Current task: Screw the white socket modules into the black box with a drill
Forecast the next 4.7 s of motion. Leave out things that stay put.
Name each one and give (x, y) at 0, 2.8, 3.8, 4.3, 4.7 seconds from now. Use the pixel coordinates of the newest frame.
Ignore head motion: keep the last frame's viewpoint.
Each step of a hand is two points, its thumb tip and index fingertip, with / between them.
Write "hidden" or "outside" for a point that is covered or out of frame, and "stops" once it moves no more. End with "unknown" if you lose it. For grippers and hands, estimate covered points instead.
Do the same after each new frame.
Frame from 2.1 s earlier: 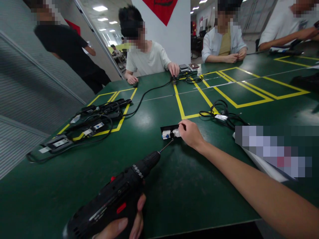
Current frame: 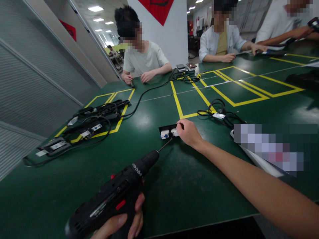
left hand: (127, 210)/(137, 197) (126, 209)/(136, 195) (126, 210)/(137, 188) stops

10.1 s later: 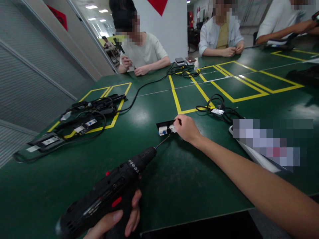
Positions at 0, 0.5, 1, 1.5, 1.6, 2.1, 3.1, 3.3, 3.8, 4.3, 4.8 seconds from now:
left hand: (123, 208)/(134, 179) (123, 206)/(133, 186) (123, 207)/(134, 188) (123, 207)/(135, 193) (123, 207)/(135, 191) (123, 206)/(136, 188) (124, 207)/(133, 184) (124, 206)/(134, 187) (123, 207)/(134, 189) (124, 207)/(134, 194) (124, 207)/(134, 186)

